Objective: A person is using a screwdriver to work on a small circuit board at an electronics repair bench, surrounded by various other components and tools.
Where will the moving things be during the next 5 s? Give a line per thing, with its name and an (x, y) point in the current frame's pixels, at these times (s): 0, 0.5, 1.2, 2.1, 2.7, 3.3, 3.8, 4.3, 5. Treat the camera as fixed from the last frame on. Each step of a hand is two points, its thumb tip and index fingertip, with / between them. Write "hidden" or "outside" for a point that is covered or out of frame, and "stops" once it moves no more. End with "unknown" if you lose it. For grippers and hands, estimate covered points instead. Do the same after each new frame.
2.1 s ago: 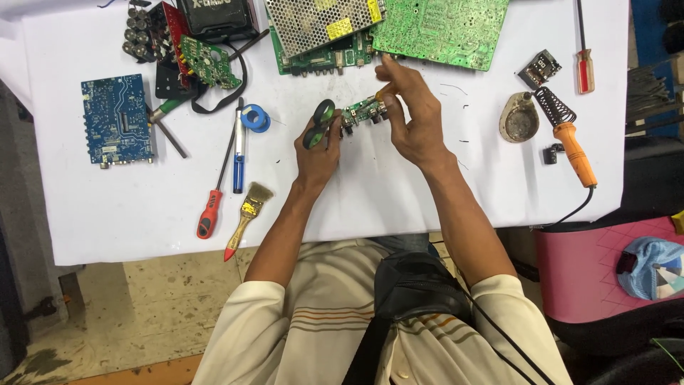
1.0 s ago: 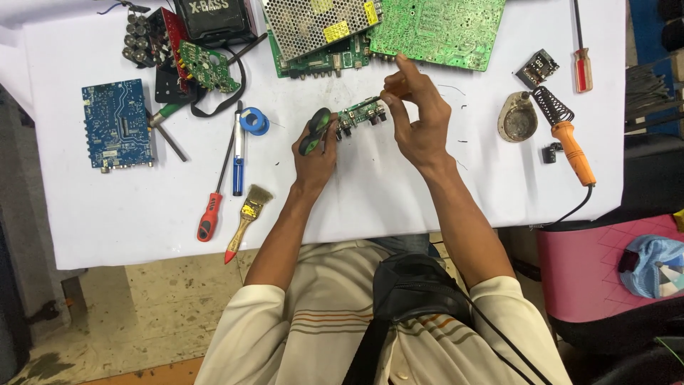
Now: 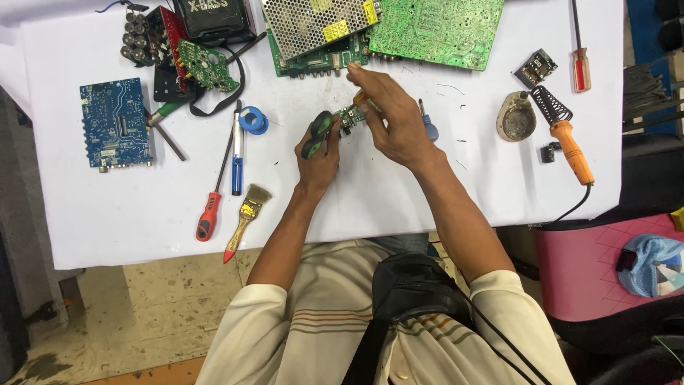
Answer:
green and black scissors: (318, 134) (316, 125) (316, 117) (319, 122) (307, 139) (304, 129) (304, 127) (303, 131) (295, 137)
left hand: (335, 128)/(336, 116) (334, 121)/(334, 111) (335, 120)/(337, 111) (334, 122)/(334, 111) (328, 129)/(329, 119) (323, 127)/(325, 118) (323, 126)/(323, 116) (322, 127)/(322, 118) (314, 133)/(315, 123)
right hand: (364, 101)/(353, 70) (363, 96)/(353, 73) (374, 95)/(371, 67) (369, 95)/(367, 69) (371, 101)/(369, 74) (361, 96)/(360, 69) (365, 96)/(361, 65) (364, 96)/(372, 67) (349, 101)/(349, 77)

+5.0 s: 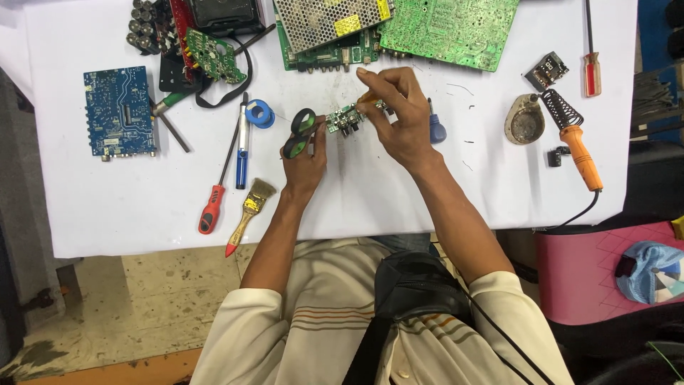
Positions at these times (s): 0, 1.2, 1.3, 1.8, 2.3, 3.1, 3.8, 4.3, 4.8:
green and black scissors: (302, 133) (304, 131) (305, 134) (308, 138) (319, 130) (324, 118) (328, 118) (347, 116) (349, 116)
amber-handled screwdriver: (367, 98) (360, 100) (361, 100) (361, 103) (393, 92) (381, 95) (408, 89) stops
small narrow green circuit board: (353, 115) (351, 117) (352, 116) (353, 117) (359, 113) (359, 113) (364, 110) stops
left hand: (322, 129)/(323, 119) (325, 126)/(324, 117) (324, 127)/(325, 118) (325, 128)/(325, 118) (337, 124)/(338, 113) (342, 117)/(343, 109) (348, 118)/(352, 109) (362, 115)/(364, 105) (364, 115)/(366, 103)
right hand: (360, 98)/(363, 74) (359, 101)/(356, 74) (365, 101)/(361, 70) (359, 102)/(357, 80) (406, 85)/(413, 56) (373, 96)/(385, 60) (414, 83)/(431, 54) (407, 90)/(413, 60) (401, 88)/(414, 61)

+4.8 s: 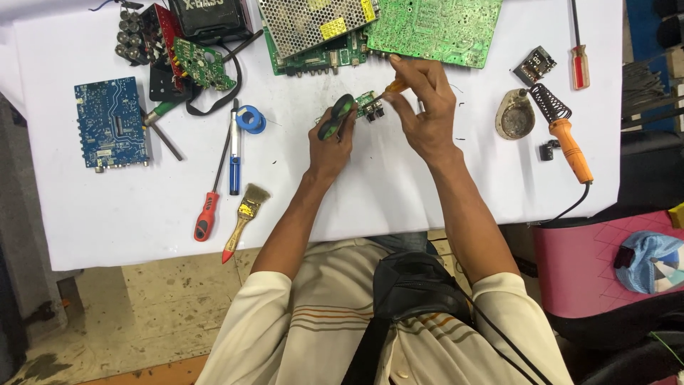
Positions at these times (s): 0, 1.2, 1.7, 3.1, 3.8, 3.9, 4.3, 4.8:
green and black scissors: (338, 118) (345, 118) (344, 115) (314, 128) (307, 117) (304, 113) (312, 121) (315, 123)
left hand: (352, 116)/(354, 105) (360, 114)/(362, 103) (361, 113)/(362, 101) (335, 123)/(339, 113) (327, 114)/(330, 102) (327, 110)/(329, 100) (332, 115)/(336, 106) (333, 119)/(334, 108)
right hand: (385, 88)/(395, 61) (402, 79)/(404, 57) (405, 78)/(410, 55) (397, 86)/(419, 53) (395, 101)/(415, 73) (398, 100)/(420, 73) (390, 100)/(411, 71) (383, 85)/(398, 57)

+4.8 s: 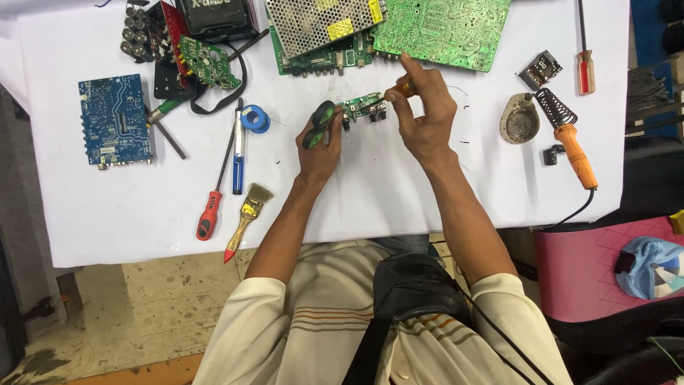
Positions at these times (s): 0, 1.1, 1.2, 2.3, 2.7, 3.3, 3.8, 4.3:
green and black scissors: (320, 124) (338, 122) (341, 120) (345, 117) (344, 116) (350, 115) (350, 115) (335, 114)
left hand: (338, 120)/(339, 108) (355, 117)/(357, 107) (356, 116)/(358, 106) (359, 114)/(362, 104) (360, 114)/(361, 104) (365, 113)/(366, 102) (365, 113)/(366, 102) (355, 113)/(358, 104)
right hand: (390, 87)/(406, 59) (400, 86)/(408, 58) (398, 82)/(403, 64) (407, 87)/(409, 55) (405, 84)/(411, 55) (408, 84)/(418, 56) (410, 86)/(421, 55) (406, 84)/(424, 49)

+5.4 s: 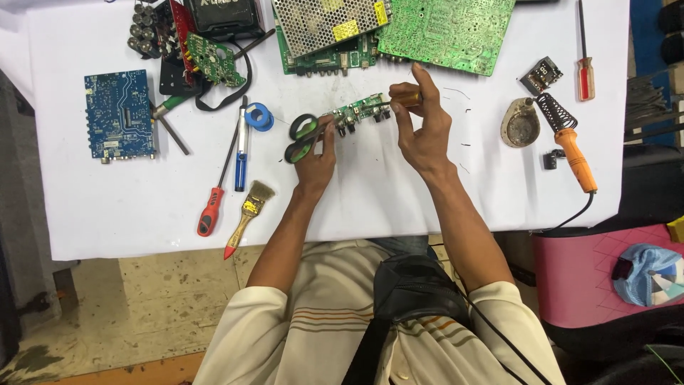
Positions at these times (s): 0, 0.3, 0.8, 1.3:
green and black scissors: (306, 136) (291, 143) (275, 167) (266, 163)
amber-handled screwdriver: (394, 101) (420, 101) (461, 131) (440, 131)
left hand: (330, 128)/(334, 119) (319, 130)/(319, 120) (297, 149)/(296, 141) (288, 145)/(289, 139)
right hand: (399, 102)/(418, 70) (434, 102)/(467, 82) (467, 155)/(468, 151) (446, 157)/(442, 146)

